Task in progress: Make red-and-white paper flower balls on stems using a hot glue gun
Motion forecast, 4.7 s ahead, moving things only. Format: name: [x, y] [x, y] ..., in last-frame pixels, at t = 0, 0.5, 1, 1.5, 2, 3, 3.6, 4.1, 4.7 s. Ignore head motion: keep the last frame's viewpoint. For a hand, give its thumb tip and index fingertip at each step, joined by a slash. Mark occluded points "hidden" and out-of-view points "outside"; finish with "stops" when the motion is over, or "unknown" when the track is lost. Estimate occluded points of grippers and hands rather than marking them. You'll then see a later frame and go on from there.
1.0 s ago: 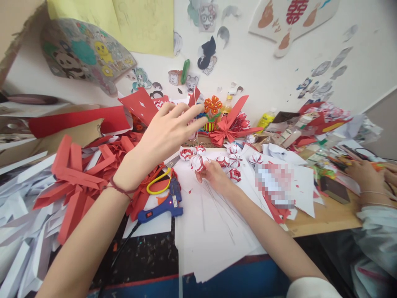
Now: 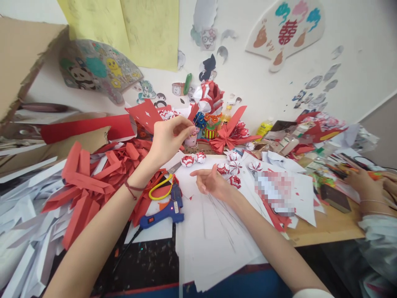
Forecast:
red-and-white paper flower on wire stem: [208, 97] [187, 87] [204, 97] [218, 113] [223, 112] [220, 114] [208, 115] [213, 116] [220, 118]
left hand: [196, 129]/[194, 131] [202, 128]/[197, 130] [208, 137]/[204, 137] [218, 150]/[214, 150] [192, 132]/[194, 129] [214, 137]/[207, 145] [216, 139]/[207, 148] [218, 155]/[215, 153] [217, 156]/[217, 159]
right hand: [214, 163]/[190, 177] [206, 166]/[192, 171] [205, 169]/[195, 161] [204, 169]/[202, 167] [207, 167]/[206, 165] [205, 167]/[206, 165] [206, 166]/[209, 167] [205, 167]/[212, 171] [205, 169]/[211, 171]

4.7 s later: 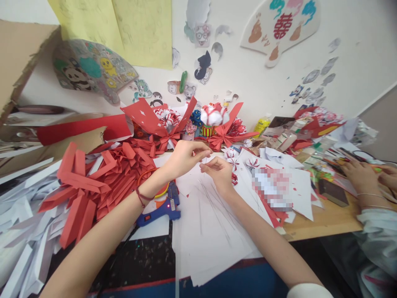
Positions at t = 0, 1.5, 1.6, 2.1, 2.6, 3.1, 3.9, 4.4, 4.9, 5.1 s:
red-and-white paper flower on wire stem: [213, 115] [214, 116] [205, 120] [209, 116] [214, 116] [221, 124] [205, 116] [210, 115] stops
left hand: [211, 152]/[211, 156] [211, 152]/[207, 156] [210, 152]/[208, 157] [207, 151]/[212, 157] [211, 151]/[213, 151] [214, 152]/[205, 155] [209, 143]/[206, 144] [207, 140]/[208, 141] [209, 143]/[207, 143] [209, 143]/[203, 145]
right hand: [200, 166]/[207, 168] [197, 167]/[198, 168] [198, 167]/[200, 169] [198, 168]/[208, 172] [199, 167]/[206, 170] [198, 167]/[198, 169] [196, 168]/[195, 165] [198, 165]/[196, 162] [196, 168]/[195, 166] [196, 168]/[195, 167]

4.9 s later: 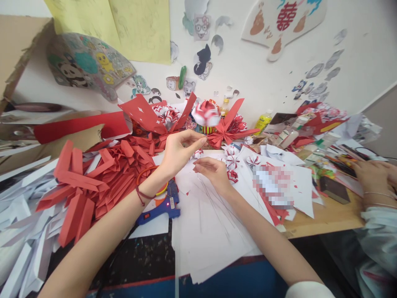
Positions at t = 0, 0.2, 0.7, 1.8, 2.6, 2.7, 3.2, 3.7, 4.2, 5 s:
red-and-white paper flower on wire stem: [206, 113] [208, 114] [204, 116] [203, 112] [213, 119] [210, 117] [212, 119] [209, 121] [205, 123] [220, 120]
left hand: [208, 140]/[206, 141] [208, 140]/[202, 142] [209, 140]/[198, 144] [205, 136]/[206, 137] [209, 140]/[200, 142] [209, 139]/[200, 141] [208, 140]/[201, 141] [209, 140]/[208, 141] stops
right hand: [195, 166]/[194, 164] [195, 166]/[194, 165] [195, 166]/[194, 166] [195, 166]/[192, 167] [209, 153]/[200, 155] [209, 153]/[200, 155] [193, 169]/[190, 163] [194, 167]/[193, 166] [199, 164]/[194, 167] [201, 162]/[198, 162]

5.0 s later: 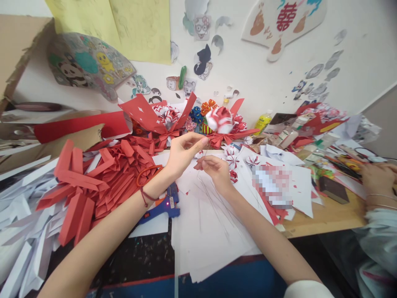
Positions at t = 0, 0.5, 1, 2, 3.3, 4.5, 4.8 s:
red-and-white paper flower on wire stem: [220, 120] [208, 115] [225, 118] [206, 117] [216, 112] [216, 142] [217, 145]
left hand: [209, 139]/[207, 142] [206, 138]/[207, 141] [215, 145]/[215, 149] [218, 150]/[217, 150] [215, 147]/[215, 149] [193, 133]/[196, 139] [198, 142]/[202, 149]
right hand: [201, 162]/[198, 162] [201, 162]/[204, 160] [201, 162]/[209, 162] [208, 158]/[204, 164] [204, 161]/[208, 161] [218, 154]/[212, 158] [216, 156]/[209, 154]

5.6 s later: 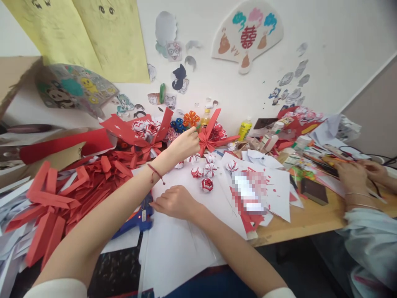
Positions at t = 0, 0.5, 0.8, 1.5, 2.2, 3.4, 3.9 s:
red-and-white paper flower ball: [197, 172] [197, 172] [197, 172] [171, 166] [173, 170] [161, 190] [163, 190]
blue hot glue gun: [138, 219] [138, 219] [138, 219] [138, 219] [145, 214] [122, 222] [118, 207]
left hand: [193, 145]/[192, 151] [197, 157]/[203, 159] [198, 180]/[197, 169] [172, 172]/[167, 162] [136, 204]/[132, 207] [97, 240]/[108, 215] [100, 224]/[104, 241]
right hand: [149, 204]/[163, 205] [151, 204]/[163, 205] [149, 210]/[161, 208] [172, 169]/[185, 158] [178, 166]/[174, 160] [153, 194]/[152, 179] [170, 194]/[171, 182]

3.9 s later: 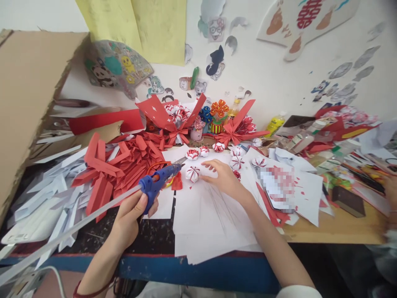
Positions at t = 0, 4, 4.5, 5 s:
blue hot glue gun: [155, 182] [166, 184] stops
left hand: [149, 193]/[150, 208] [158, 187]/[161, 200] [160, 186]/[164, 197] [159, 185]/[157, 203]
right hand: [200, 178]/[201, 168] [192, 182]/[191, 170] stops

